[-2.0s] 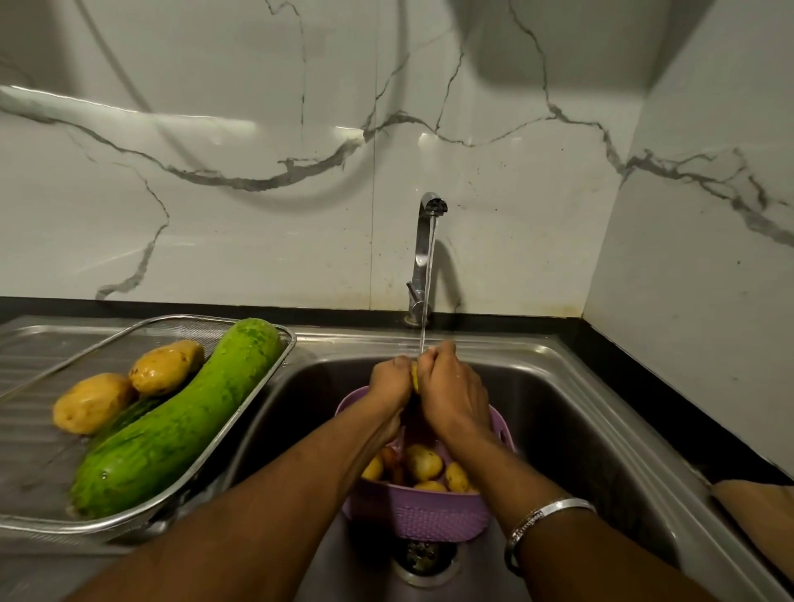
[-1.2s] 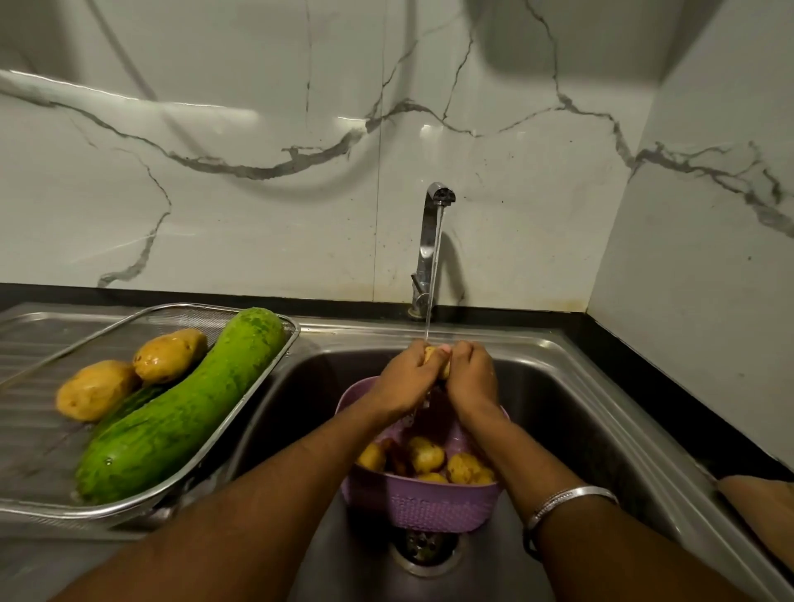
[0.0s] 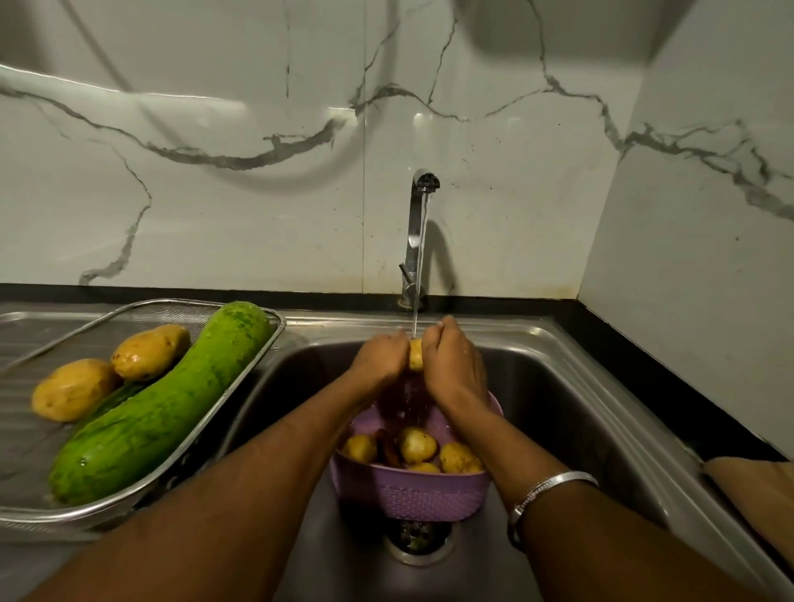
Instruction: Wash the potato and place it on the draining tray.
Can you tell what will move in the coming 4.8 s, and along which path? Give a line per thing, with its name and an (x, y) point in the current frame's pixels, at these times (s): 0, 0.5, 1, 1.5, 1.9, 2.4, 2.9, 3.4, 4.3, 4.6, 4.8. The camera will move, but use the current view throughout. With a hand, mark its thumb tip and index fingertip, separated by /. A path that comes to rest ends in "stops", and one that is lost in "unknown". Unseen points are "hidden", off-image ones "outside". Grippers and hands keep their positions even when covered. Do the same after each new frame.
yellow potato: (416, 354) (414, 337) (415, 335) (419, 354) (420, 357) (421, 360) (419, 361) (419, 358) (423, 357) (419, 364) (425, 358)
left hand: (404, 335)/(406, 354) (395, 306)/(411, 344) (397, 319)/(416, 319) (405, 329)/(424, 330) (402, 333)/(420, 337) (404, 338)/(423, 344) (412, 337)/(420, 347) (409, 332)/(415, 346) (420, 337)/(421, 348) (408, 334)/(415, 347) (428, 349)/(426, 332)
right hand: (436, 323)/(433, 337) (433, 317)/(426, 333) (419, 334)/(419, 317) (407, 376)/(411, 351) (409, 374)/(414, 348) (408, 376)/(416, 348) (408, 377)/(418, 352) (403, 377)/(412, 336) (408, 377)/(415, 351) (405, 389)/(408, 360) (417, 384)/(418, 359)

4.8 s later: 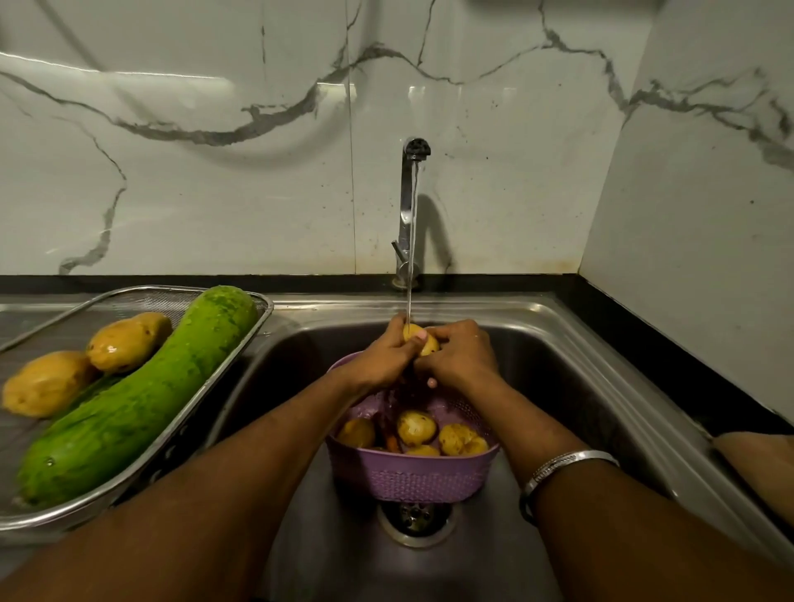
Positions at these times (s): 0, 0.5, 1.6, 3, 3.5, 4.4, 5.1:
yellow potato: (421, 339) (421, 349) (411, 331) (404, 341) (389, 373) hidden (161, 300)
yellow potato: (423, 452) (423, 452) (423, 452) (423, 452) (418, 445) (410, 433) (418, 362)
left hand: (424, 329)/(421, 312) (420, 338)/(418, 334) (401, 301)/(416, 319) (388, 299)/(396, 343) (400, 386)/(398, 359) (193, 307)/(177, 257) (421, 368)/(389, 336)
right hand: (413, 365)/(414, 339) (416, 383)/(419, 337) (420, 301)/(406, 344) (420, 304)/(415, 342) (407, 348)/(402, 383) (416, 441)/(408, 428) (425, 347)/(424, 363)

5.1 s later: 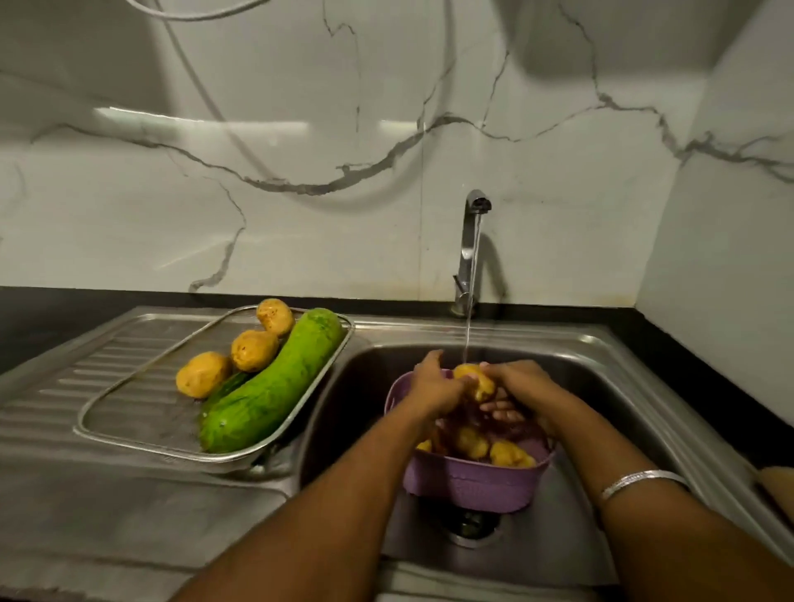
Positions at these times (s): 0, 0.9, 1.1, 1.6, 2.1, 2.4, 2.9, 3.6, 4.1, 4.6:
yellow potato: (473, 381) (467, 363) (472, 372) (466, 361) (463, 360) (460, 357) (471, 375) (460, 368) (466, 368) (466, 370)
left hand: (475, 387)/(447, 357) (483, 381)/(477, 358) (487, 383)/(483, 364) (481, 376)/(478, 356) (474, 377)/(463, 351) (474, 377)/(463, 343) (480, 393)/(475, 354) (463, 380)/(465, 355) (480, 384)/(467, 349) (482, 384)/(474, 360)
right hand: (480, 369)/(478, 383) (472, 361)/(467, 352) (465, 353)/(470, 355) (467, 353)/(469, 350) (459, 358)/(458, 353) (460, 355)/(461, 344) (467, 346)/(470, 365) (458, 347)/(452, 353) (470, 350)/(465, 351) (465, 356)/(465, 355)

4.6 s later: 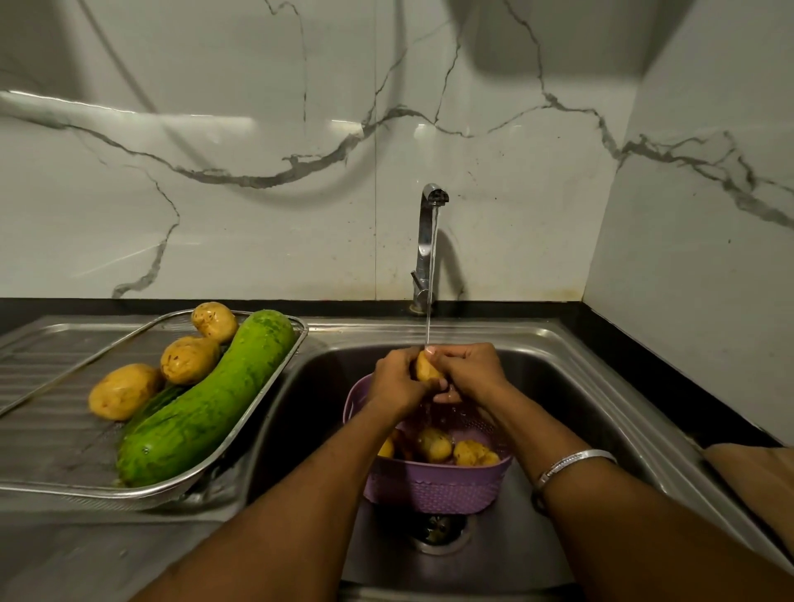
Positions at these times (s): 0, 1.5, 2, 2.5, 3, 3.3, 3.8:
left hand: (445, 382)/(437, 357) (415, 340)/(426, 348) (418, 346)/(430, 351) (422, 339)/(430, 351) (428, 326)/(426, 344) (412, 350)/(413, 362) (436, 330)/(432, 342)
right hand: (427, 354)/(426, 353) (430, 354)/(426, 350) (434, 356)/(431, 353) (448, 344)/(445, 347) (441, 326)/(424, 363) (423, 336)/(420, 364) (442, 337)/(431, 372)

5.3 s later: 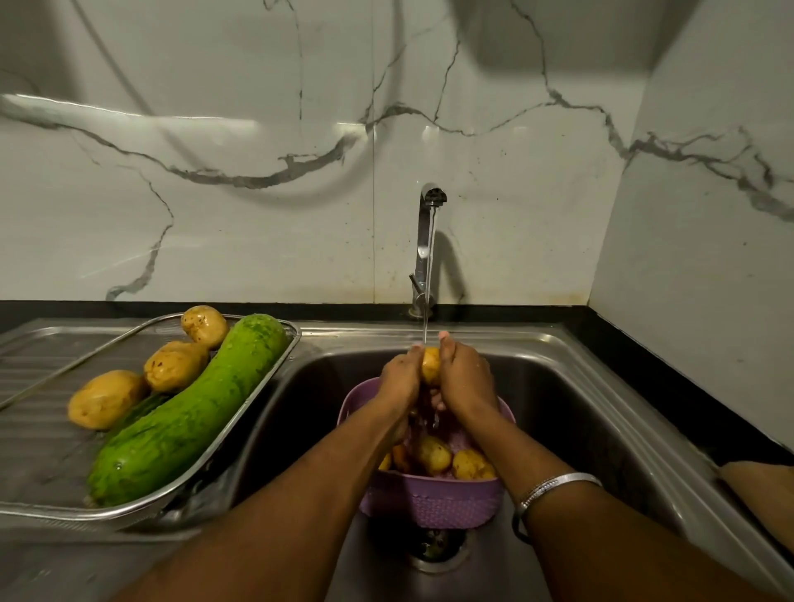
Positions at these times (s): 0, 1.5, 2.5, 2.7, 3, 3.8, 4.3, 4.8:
left hand: (417, 344)/(434, 359) (409, 335)/(417, 350) (408, 330)/(423, 343) (416, 333)/(431, 342) (431, 345)/(430, 352) (430, 346)/(432, 334) (428, 342)/(429, 331) (420, 331)/(429, 337)
right hand: (447, 327)/(430, 357) (418, 354)/(419, 349) (421, 369)/(418, 356) (425, 371)/(425, 353) (435, 385)/(425, 351) (430, 377)/(432, 346) (425, 374)/(428, 342) (426, 372)/(424, 341)

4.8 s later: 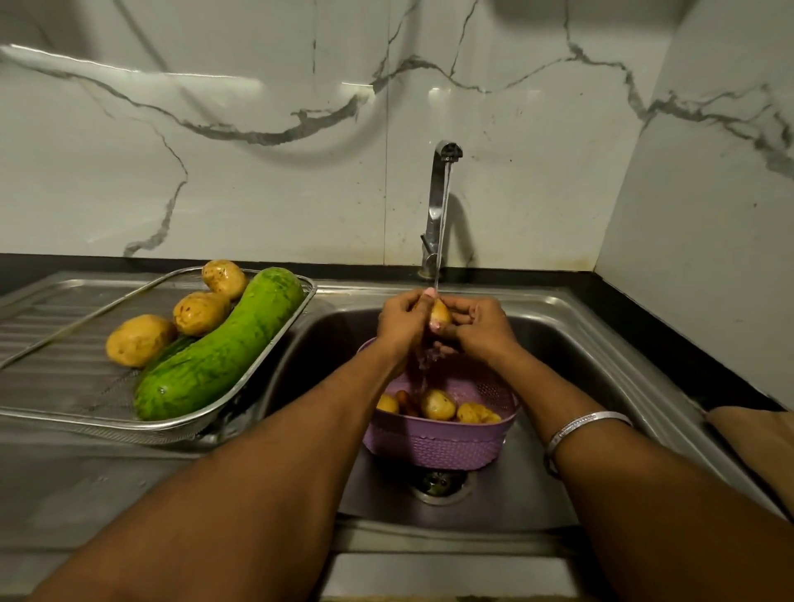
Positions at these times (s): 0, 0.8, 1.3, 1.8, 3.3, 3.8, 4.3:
yellow potato: (438, 315) (444, 329) (441, 314) hidden hidden (448, 297) (459, 319)
left hand: (431, 288)/(439, 295) (437, 308)/(435, 317) (428, 282)/(441, 310) (431, 313)/(442, 329) (427, 303)/(434, 318) (441, 288)/(449, 300) (452, 303)/(467, 298)
right hand: (435, 327)/(434, 299) (446, 342)/(433, 317) (458, 295)/(440, 321) (421, 291)/(411, 307) (435, 298)/(421, 313) (446, 295)/(418, 316) (470, 308)/(455, 334)

